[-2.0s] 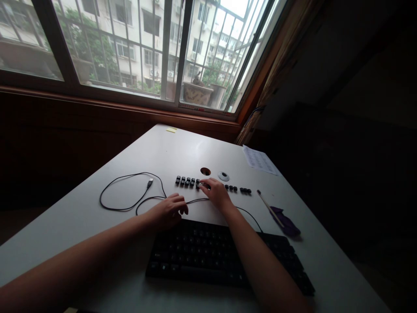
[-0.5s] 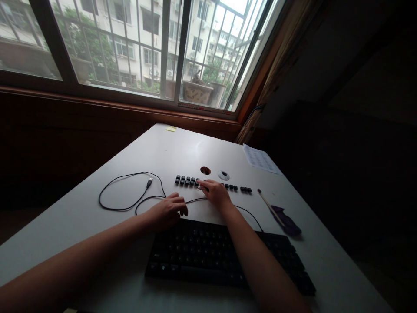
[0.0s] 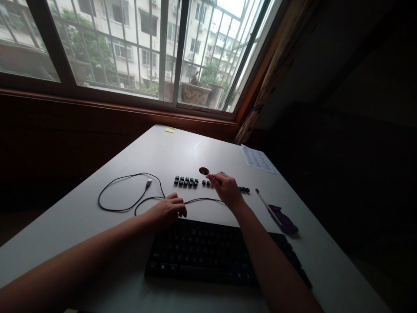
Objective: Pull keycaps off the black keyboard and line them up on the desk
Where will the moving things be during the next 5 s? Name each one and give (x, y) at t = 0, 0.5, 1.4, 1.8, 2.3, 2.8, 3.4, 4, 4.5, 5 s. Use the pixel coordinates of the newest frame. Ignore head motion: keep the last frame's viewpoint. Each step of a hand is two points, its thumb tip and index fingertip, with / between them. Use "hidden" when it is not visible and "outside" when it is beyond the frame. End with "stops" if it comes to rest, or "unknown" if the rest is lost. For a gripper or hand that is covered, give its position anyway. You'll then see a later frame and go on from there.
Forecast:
wire keycap puller: (217, 180) (208, 190) (202, 191) (208, 187) (217, 211) (217, 215) (211, 220) (202, 219) (209, 214) (211, 211)
black keycap: hidden hidden hidden hidden hidden hidden hidden (194, 231) (196, 225) (192, 222)
left hand: (175, 211)/(184, 218) (179, 212)/(184, 218) (178, 214)/(185, 219) (178, 213)/(185, 218) (181, 213)/(185, 219) (180, 213)/(185, 219) (179, 213)/(185, 219) (180, 214)/(185, 220) (185, 221)/(194, 221) (188, 228)/(192, 221)
right hand: (210, 177)/(207, 182) (204, 188)/(199, 182) (200, 193)/(196, 182) (202, 185)/(201, 181) (221, 204)/(215, 212) (205, 217)/(209, 215) (200, 226)/(204, 225) (195, 224)/(195, 226) (202, 218)/(201, 221) (201, 215)/(201, 216)

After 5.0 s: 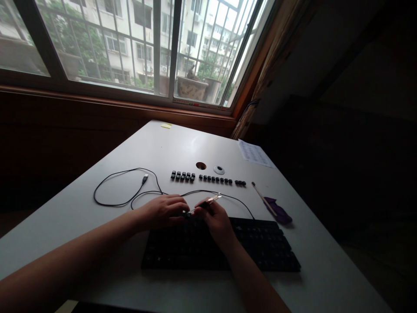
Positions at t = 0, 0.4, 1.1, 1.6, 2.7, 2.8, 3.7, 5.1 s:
wire keycap puller: (207, 203) (206, 205) (205, 206) (206, 204) (202, 203) (201, 204) (212, 192) (202, 180)
black keycap: (188, 215) (186, 215) (187, 216) (186, 214) (184, 208) (185, 208) (202, 193) (201, 183)
left hand: (185, 220)/(188, 214) (183, 218)/(190, 213) (183, 222)/(186, 217) (185, 220)/(187, 214) (183, 210)/(188, 207) (183, 211)/(188, 207) (184, 208)/(187, 208) (185, 215)/(187, 215)
right hand: (197, 208)/(197, 208) (196, 209)/(196, 209) (196, 212)/(195, 212) (196, 209)/(197, 210) (194, 210)/(194, 208) (192, 211)/(192, 207) (205, 196)/(204, 193) (201, 184)/(200, 181)

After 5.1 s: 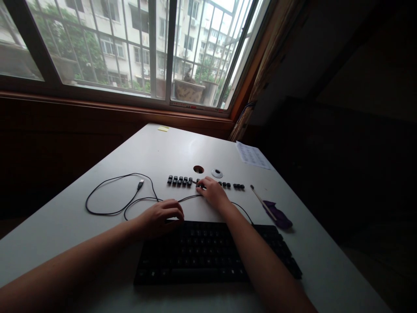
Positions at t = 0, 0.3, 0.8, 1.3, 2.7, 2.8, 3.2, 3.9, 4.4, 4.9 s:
wire keycap puller: (199, 184) (199, 186) (199, 186) (199, 186) (200, 188) (200, 188) (195, 189) (197, 189) (213, 174) (210, 204)
right hand: (198, 188)/(197, 186) (199, 188)/(198, 183) (197, 189)/(195, 184) (197, 189)/(195, 184) (200, 190)/(196, 185) (200, 191)/(195, 186) (199, 190)/(193, 184) (199, 189)/(193, 184) (207, 172)/(204, 177) (207, 198)/(205, 205)

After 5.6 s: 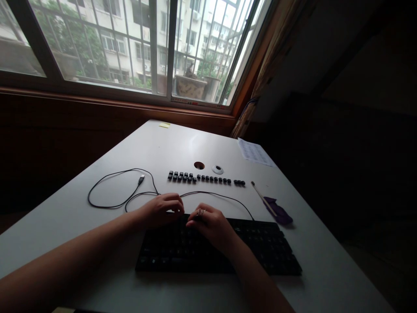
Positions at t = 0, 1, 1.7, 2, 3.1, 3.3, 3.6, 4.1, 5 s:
wire keycap puller: (197, 218) (205, 215) (212, 206) (215, 205) (207, 210) (207, 213) (206, 215) (205, 215) (218, 206)
black keycap: hidden (195, 226) (197, 217) (197, 212) (187, 215) (187, 217) (185, 216) (183, 216) (181, 202)
left hand: (182, 214)/(183, 215) (182, 218)/(186, 220) (182, 217)/(186, 219) (180, 211)/(187, 211) (184, 219)/(187, 213) (183, 221)/(186, 215) (182, 220)/(187, 214) (180, 218)/(185, 213) (179, 206)/(176, 201)
right hand: (188, 225)/(190, 223) (194, 220)/(193, 224) (204, 207)/(203, 210) (205, 206)/(203, 207) (195, 217)/(194, 212) (194, 220)/(192, 215) (194, 221)/(192, 215) (195, 223)/(193, 217) (215, 203)/(213, 206)

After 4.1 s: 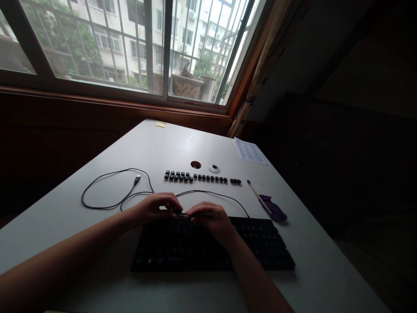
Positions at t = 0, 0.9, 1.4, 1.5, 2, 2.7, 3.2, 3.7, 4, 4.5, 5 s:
wire keycap puller: (201, 214) (214, 204) (212, 207) (208, 211) (193, 226) (192, 227) (211, 200) (207, 184) stops
black keycap: (179, 215) (177, 201) (179, 207) (179, 208) (180, 213) (181, 216) (200, 196) (199, 181) (198, 181) stops
left hand: (176, 217)/(181, 212) (176, 205)/(173, 200) (177, 210)/(177, 203) (177, 211)/(178, 204) (177, 218)/(179, 207) (177, 219)/(181, 206) (176, 212)/(182, 211) (176, 213)/(181, 215) stops
right hand: (191, 222)/(189, 215) (211, 201)/(209, 204) (207, 206)/(201, 208) (202, 209)/(195, 210) (187, 219)/(179, 211) (186, 221)/(181, 213) (203, 200)/(200, 194) (201, 183)/(200, 179) stops

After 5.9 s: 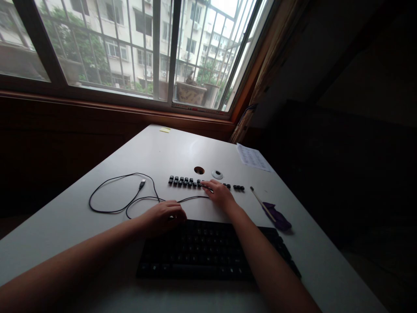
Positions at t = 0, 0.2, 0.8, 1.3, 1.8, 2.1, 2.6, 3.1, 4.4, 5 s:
wire keycap puller: (210, 190) (214, 184) (214, 207) (212, 215) (206, 220) (207, 218) (211, 215) (216, 211) (215, 224) (214, 224)
black keycap: hidden hidden hidden hidden hidden hidden (200, 231) (201, 225) (192, 232) (188, 222)
left hand: (182, 220)/(185, 222) (182, 219)/(185, 222) (182, 218)/(185, 220) (183, 214)/(185, 218) (182, 214)/(184, 217) (182, 229)/(188, 226) (181, 240)/(195, 232) (183, 236)/(193, 230) (185, 233)/(191, 229) (184, 227)/(187, 222)
right hand: (205, 189)/(201, 183) (208, 183)/(207, 186) (213, 205)/(209, 207) (209, 217)/(207, 217) (200, 224)/(199, 224) (201, 223)/(200, 224) (205, 219)/(204, 222) (208, 216)/(206, 215) (202, 232)/(200, 227) (199, 233)/(198, 228)

